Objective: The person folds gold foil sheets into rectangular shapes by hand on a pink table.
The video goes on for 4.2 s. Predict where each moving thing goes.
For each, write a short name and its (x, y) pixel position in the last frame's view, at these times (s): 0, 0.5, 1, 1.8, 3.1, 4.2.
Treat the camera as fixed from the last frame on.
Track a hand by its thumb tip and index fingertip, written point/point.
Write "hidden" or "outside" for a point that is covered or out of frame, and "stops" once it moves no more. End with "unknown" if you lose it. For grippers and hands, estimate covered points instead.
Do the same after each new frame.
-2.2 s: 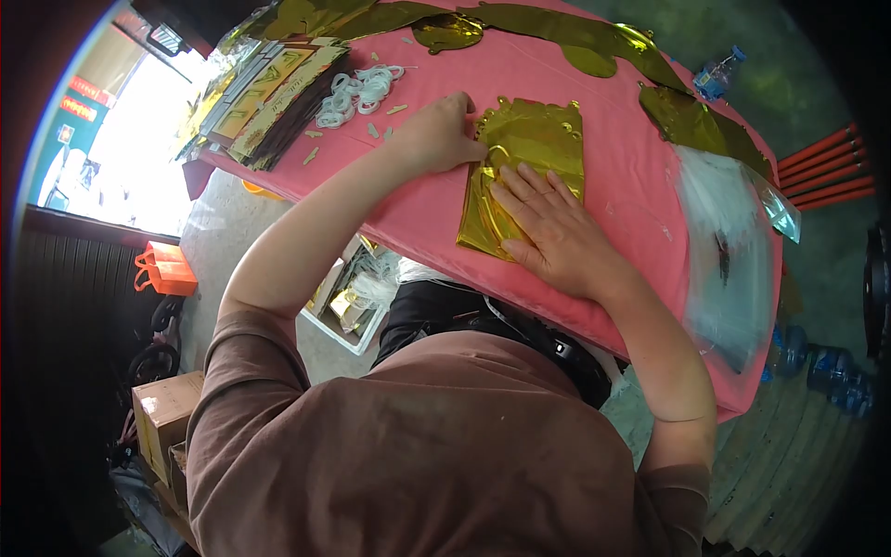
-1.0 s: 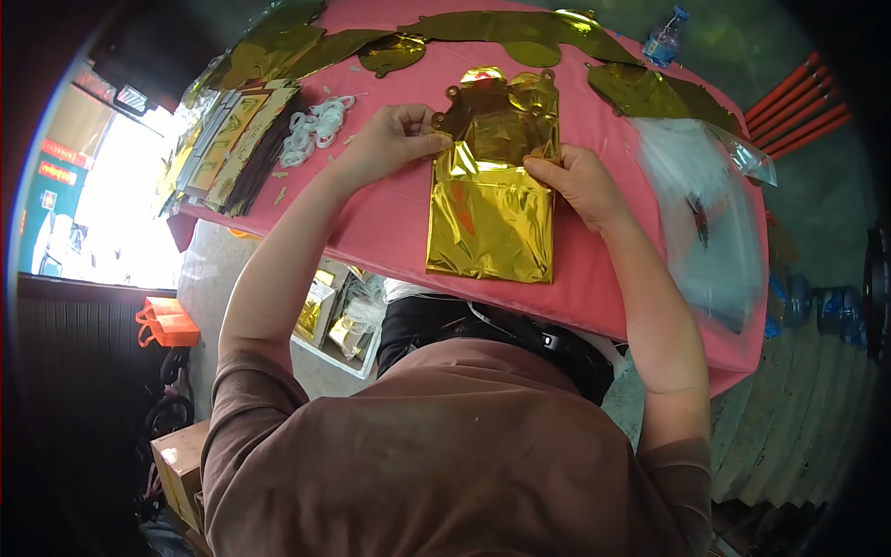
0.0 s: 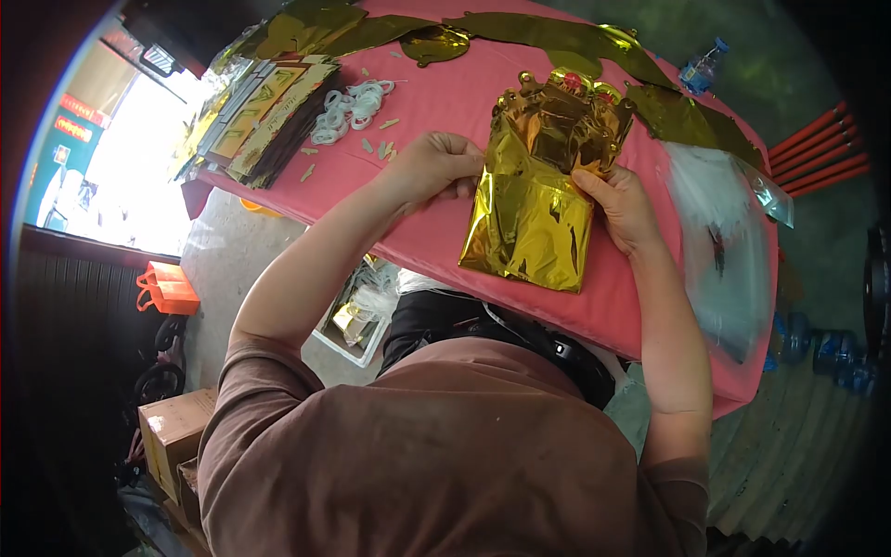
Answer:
gold foil sheet: (540, 181) (538, 185) (539, 186) (537, 189) (530, 212) (527, 233)
left hand: (486, 161)/(486, 172) (488, 157)/(483, 151) (491, 161)/(491, 160) (487, 156)/(487, 159) (481, 173)/(483, 164) (478, 183)/(484, 171)
right hand: (577, 173)/(569, 170) (573, 172)/(566, 175) (574, 174)/(567, 176) (571, 180)/(566, 182) (574, 185)/(571, 179) (585, 209)/(579, 194)

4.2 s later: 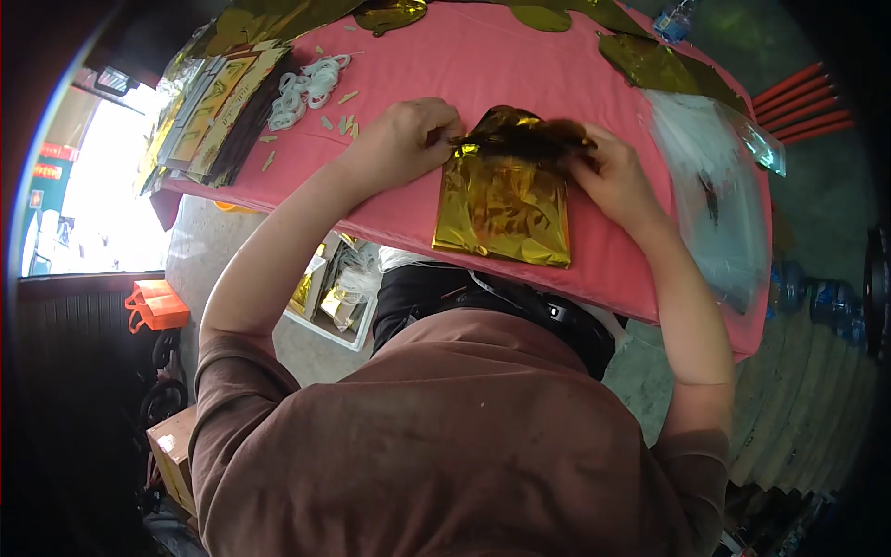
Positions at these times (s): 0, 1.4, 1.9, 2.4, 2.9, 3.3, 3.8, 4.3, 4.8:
gold foil sheet: (505, 192) (514, 210) (511, 211) (502, 213) (495, 218) (505, 216) (491, 216) stops
left hand: (447, 145)/(451, 132) (450, 201)/(481, 173) (447, 202)/(457, 196) (445, 200)/(453, 196) (452, 188)/(473, 165) (472, 237)/(491, 191) (435, 160)/(447, 151) (445, 174)/(464, 165) (451, 170)/(454, 164)
right hand: (566, 162)/(559, 146) (560, 183)/(560, 180) (582, 191)/(569, 175) (530, 191)/(516, 142) (527, 205)/(506, 157) (526, 193)/(510, 150) (508, 222)/(503, 156) unknown

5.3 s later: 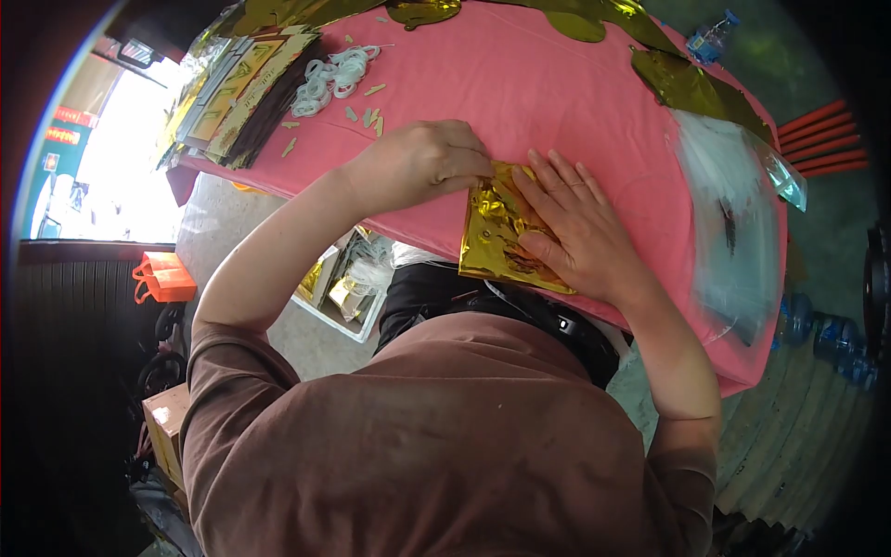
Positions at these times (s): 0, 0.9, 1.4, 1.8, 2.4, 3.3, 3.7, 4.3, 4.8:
gold foil sheet: (512, 227) (511, 226) (512, 225) (512, 224) (518, 218) (531, 180) (549, 184) (551, 184) (538, 180)
left hand: (469, 180)/(490, 169) (472, 170)/(481, 164) (459, 190)/(474, 178) (473, 244)/(499, 190) (473, 269)/(498, 189) (488, 209)/(510, 150) stops

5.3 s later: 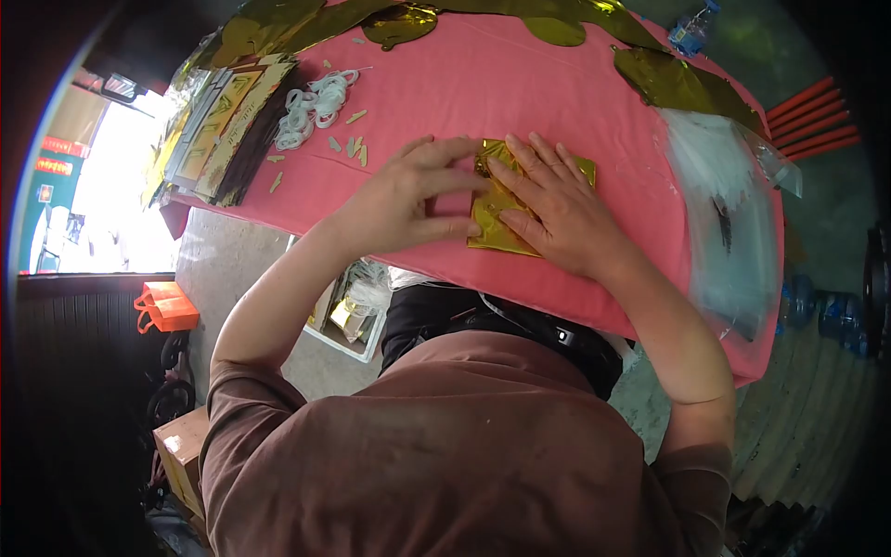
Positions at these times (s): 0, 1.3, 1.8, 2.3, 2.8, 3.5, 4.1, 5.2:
gold foil sheet: hidden (525, 200) (523, 223) (520, 247) (517, 273) (542, 255) (551, 124) (561, 118)
left hand: (467, 217)/(482, 182) (455, 174)/(472, 162) (450, 149)/(479, 132) (456, 159)/(484, 129) (449, 285)/(468, 227) (458, 243)/(467, 225) (512, 157)/(523, 159) (279, 67)/(280, 45)

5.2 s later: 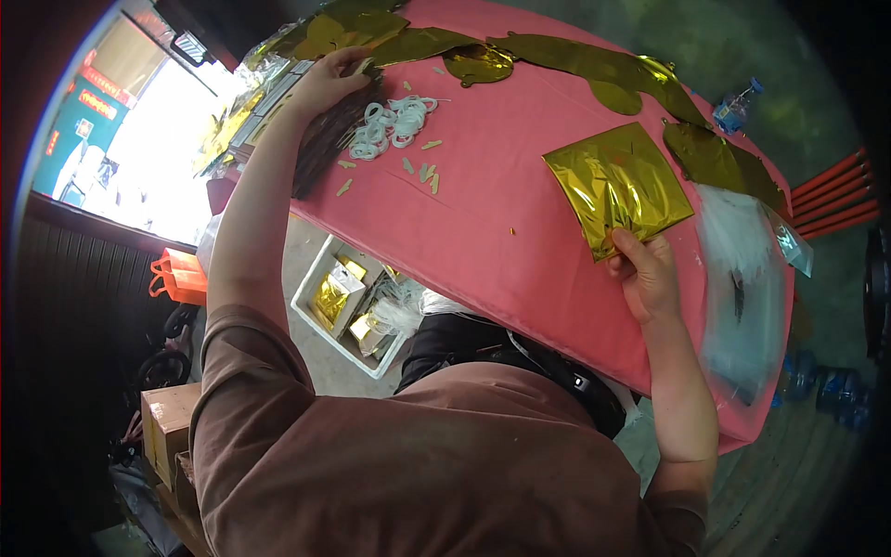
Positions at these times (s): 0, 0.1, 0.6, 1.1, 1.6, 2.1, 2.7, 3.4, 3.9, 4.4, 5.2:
gold foil sheet: (617, 187) (617, 188) (618, 189) (617, 190) (617, 190) (686, 176) (600, 197) (590, 199) (588, 199) (586, 201) (581, 204)
cardboard backing card: (315, 114) (315, 114) (315, 114) (317, 112) (316, 113) (482, 112) (533, 244) (536, 249) (532, 250) (534, 258) (533, 267)
left hand: (364, 77)/(367, 56) (363, 74)/(363, 51) (365, 86)/(356, 66) (377, 89)/(377, 63) (357, 61)/(345, 55) (459, 6)/outside (515, 171)/(522, 143) (517, 175)/(524, 169) (505, 177)/(511, 167) (501, 194)/(490, 188) (507, 192)/(495, 195)
right hand: (619, 230)/(618, 226) (619, 230)/(618, 227) (619, 232)/(618, 226) (618, 234)/(617, 227) (617, 234)/(616, 226) (669, 223)/(669, 215) (600, 244)/(600, 243) (594, 249)/(594, 247) (593, 250)/(594, 249) stops

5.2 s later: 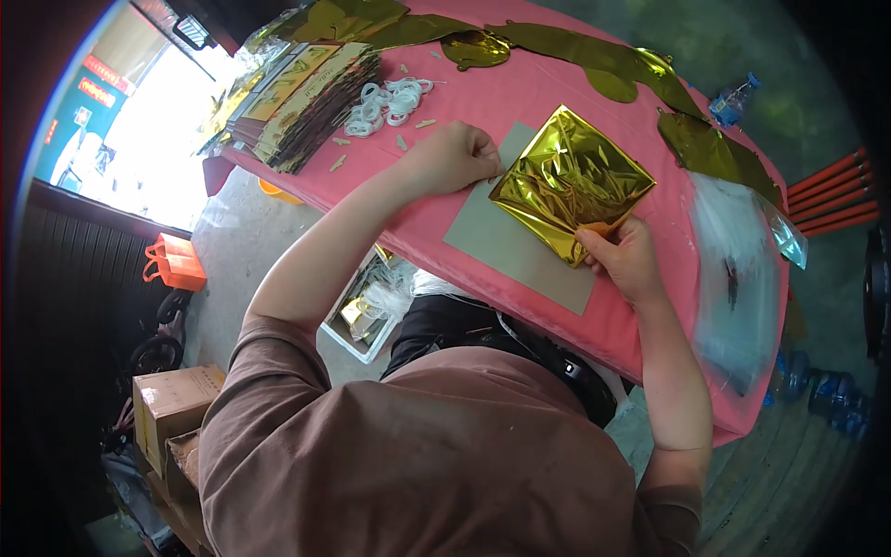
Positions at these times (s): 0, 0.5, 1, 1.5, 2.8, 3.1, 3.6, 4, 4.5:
gold foil sheet: (572, 182) (573, 181) (576, 181) (643, 152) (570, 212) (570, 213) (567, 214) (596, 228) hidden
left hand: (499, 169)/(487, 172) (460, 154)/(455, 159) (370, 86)/(374, 80) (457, 87)/(457, 87) (555, 253)/(578, 194) (551, 253)/(579, 193) (561, 258)/(582, 195) (595, 271)/(613, 204) (542, 244)/(550, 175)
right hand: (579, 231)/(582, 231) (580, 231)/(583, 231) (581, 233)/(584, 231) (635, 203)/(634, 197) (586, 240)/(598, 213) (608, 236)/(621, 196) (584, 237)/(612, 191) (611, 226)/(625, 192) unknown

